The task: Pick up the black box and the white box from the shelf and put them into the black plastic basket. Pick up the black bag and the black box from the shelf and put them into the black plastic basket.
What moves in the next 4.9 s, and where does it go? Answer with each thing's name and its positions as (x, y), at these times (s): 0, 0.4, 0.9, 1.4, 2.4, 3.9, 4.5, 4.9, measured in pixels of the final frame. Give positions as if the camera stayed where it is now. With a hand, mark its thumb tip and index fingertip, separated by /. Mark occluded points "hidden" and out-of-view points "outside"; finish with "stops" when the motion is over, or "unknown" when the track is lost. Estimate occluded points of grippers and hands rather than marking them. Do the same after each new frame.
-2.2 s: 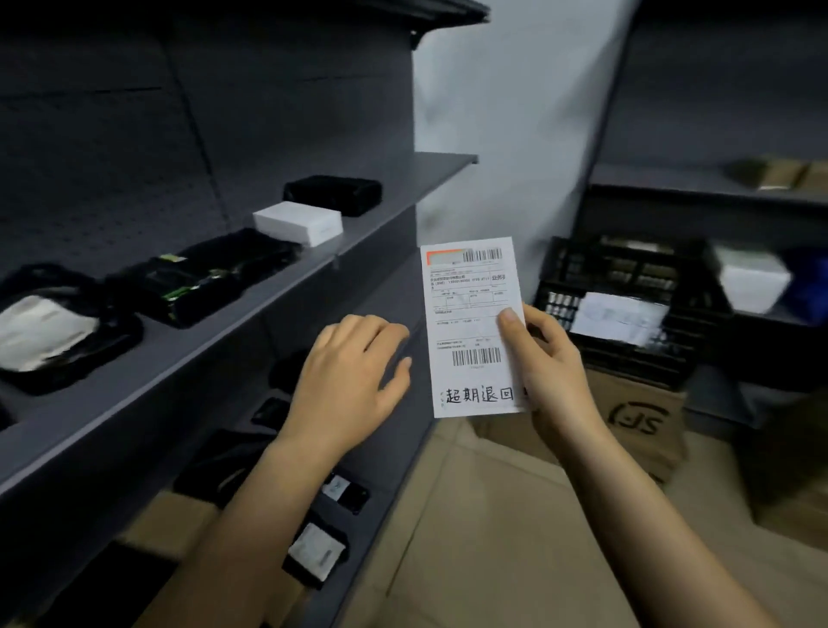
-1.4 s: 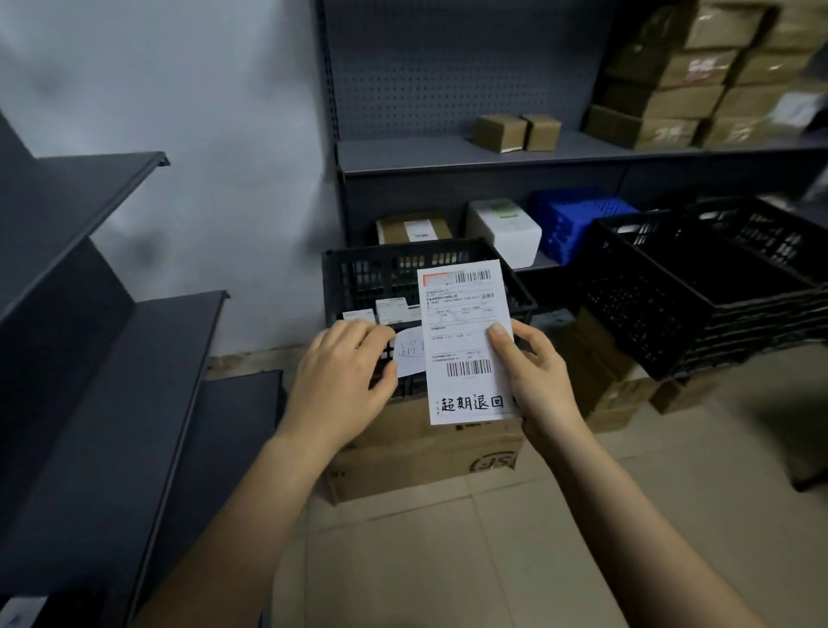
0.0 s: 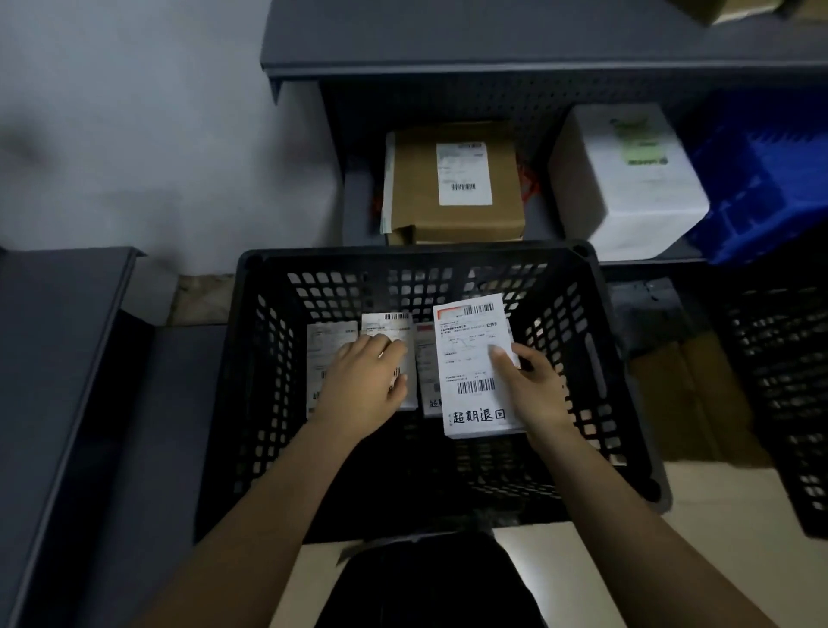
white box with shipping label and orange corner: (476, 365) (441, 355) (441, 357) (444, 375) hidden hidden hidden hidden
left hand: (398, 382)/(397, 361) (408, 390)/(402, 368) (407, 396)/(402, 376) (381, 339)/(372, 326) unknown
right hand: (495, 347)/(507, 345) (457, 344)/(468, 347) (454, 352)/(466, 344) (411, 337)/(409, 320) unknown

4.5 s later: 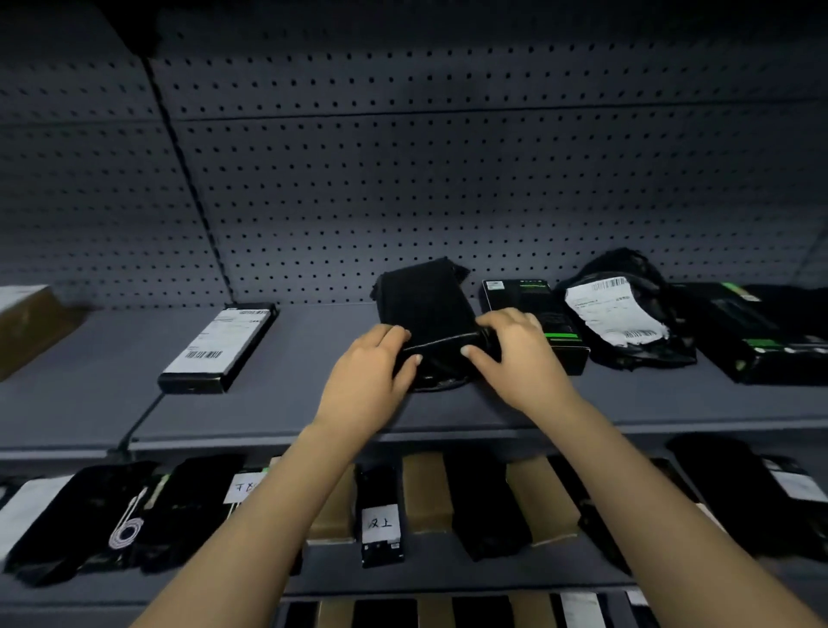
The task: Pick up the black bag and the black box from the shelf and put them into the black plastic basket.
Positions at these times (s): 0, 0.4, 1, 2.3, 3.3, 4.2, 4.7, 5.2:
flat rectangular black mailer bag: (427, 317) (379, 306) (342, 312) (366, 257) (367, 321) stops
slim black box with green stripe: (536, 316) (536, 316) (536, 316) (536, 316) (536, 316) (534, 326) (531, 310) (500, 323)
left hand: (417, 352)/(406, 330) (348, 306)/(356, 289) (328, 320)/(309, 292) (340, 341)/(312, 288) (346, 333)/(331, 315) (528, 352)/(516, 320) (556, 336)/(544, 287) (510, 339)/(489, 345)
right hand: (464, 344)/(476, 317) (382, 324)/(381, 297) (336, 342)/(364, 314) (400, 331)/(411, 290) (390, 332)/(398, 311) (561, 367)/(579, 346) (574, 320)/(562, 297) (546, 333)/(536, 314)

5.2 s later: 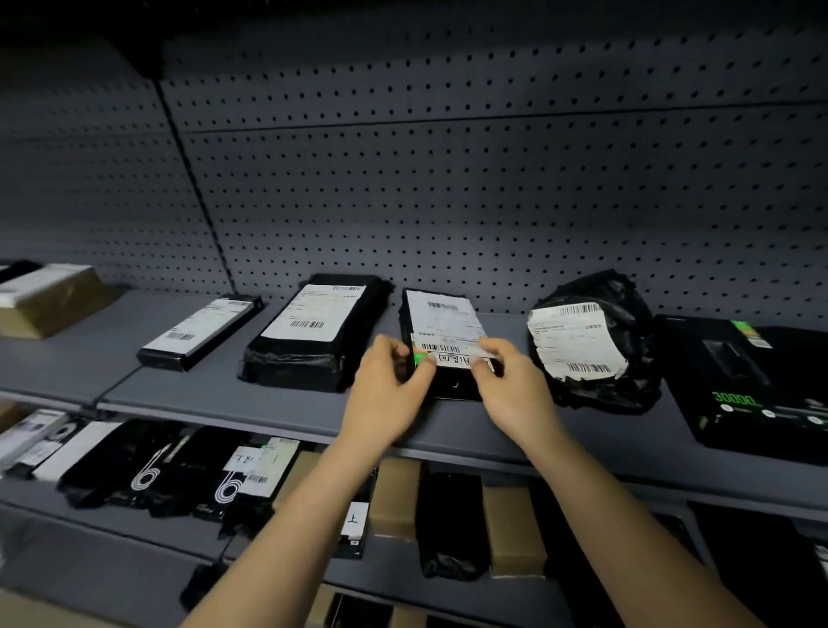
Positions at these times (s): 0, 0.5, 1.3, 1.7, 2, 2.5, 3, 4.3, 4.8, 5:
slim black box with green stripe: (444, 339) (456, 282) (456, 286) (462, 295) (459, 291) (448, 304) (554, 313) hidden hidden hidden
left hand: (431, 357)/(410, 360) (422, 354)/(415, 316) (410, 317)/(427, 274) (380, 298)/(386, 272) (364, 316)/(367, 295) (357, 341)/(357, 316) (461, 327)/(467, 299) unknown
right hand: (477, 355)/(479, 334) (476, 355)/(493, 321) (473, 310)/(463, 256) (491, 288)/(512, 258) (488, 284)/(502, 264) (476, 295)/(491, 277) (590, 314)/(617, 297) unknown

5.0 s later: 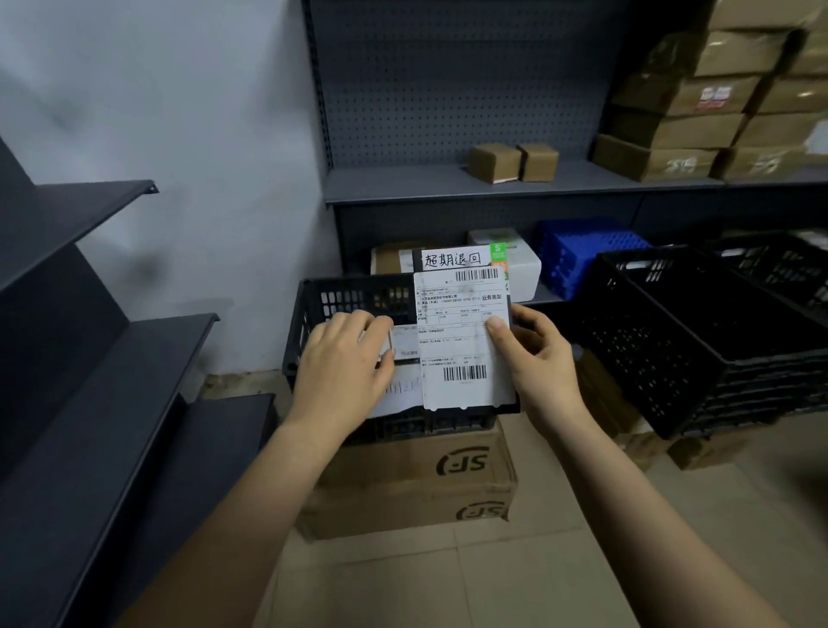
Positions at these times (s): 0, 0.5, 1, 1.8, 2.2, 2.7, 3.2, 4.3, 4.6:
slim black box with green stripe: (464, 330) (426, 264) (422, 287) (384, 333) (347, 338) (342, 343) (341, 346) hidden hidden
left hand: (382, 353)/(382, 329) (374, 282)/(373, 268) (393, 277)/(385, 275) (377, 328)/(372, 319) (343, 338)/(329, 330) (340, 346)/(322, 332) (342, 351)/(332, 342) (92, 487)/(23, 514) unknown
right hand: (491, 320)/(503, 306) (441, 254)/(449, 250) (431, 276)/(433, 277) (396, 330)/(399, 329) (357, 338)/(363, 336) (352, 350)/(356, 346) (357, 349)/(357, 344) (107, 438)/(59, 438) unknown

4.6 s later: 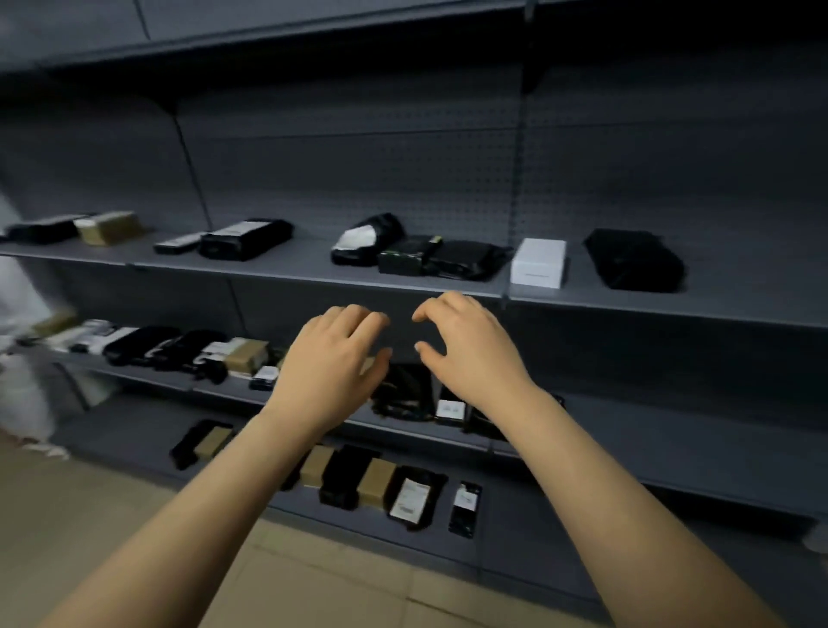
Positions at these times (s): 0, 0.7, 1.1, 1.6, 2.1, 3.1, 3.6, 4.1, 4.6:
crumpled black bag with white label: (366, 241) (366, 241) (361, 240) (375, 249) (350, 216) (341, 242) stops
left hand: (383, 349)/(376, 327) (299, 261)/(295, 249) (327, 232)/(323, 231) (344, 245)/(343, 239) (314, 229)/(304, 204) (315, 245)/(313, 241) (366, 238)/(367, 236) (395, 254)/(393, 252) (390, 245)/(391, 241)
right hand: (415, 338)/(411, 310) (344, 253)/(345, 239) (357, 234)/(364, 225) (358, 246)/(369, 247) (329, 231)/(338, 210) (328, 244)/(338, 241) (398, 246)/(403, 238) (411, 266)/(430, 255) (407, 240)/(409, 222)

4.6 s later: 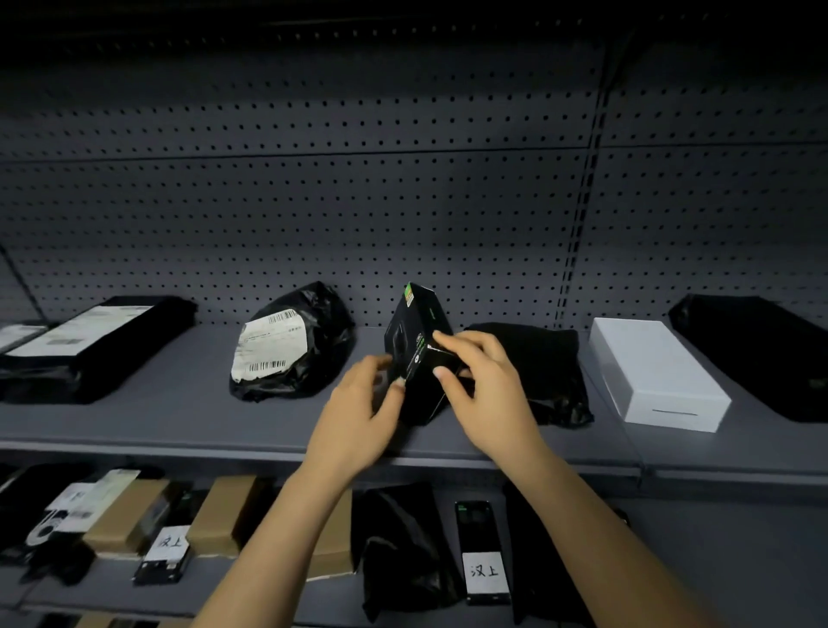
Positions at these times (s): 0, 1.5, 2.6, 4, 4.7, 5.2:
black box with green 30000 print: (419, 350) (403, 315) (425, 323) (442, 349) outside hidden
left hand: (403, 377)/(399, 360) (355, 379)/(354, 349) (384, 360)/(385, 311) (346, 363)/(356, 343) outside/(747, 627) unknown
right hand: (438, 365)/(436, 328) (405, 380)/(428, 344) (433, 350)/(414, 283) (438, 336)/(469, 329) outside unknown

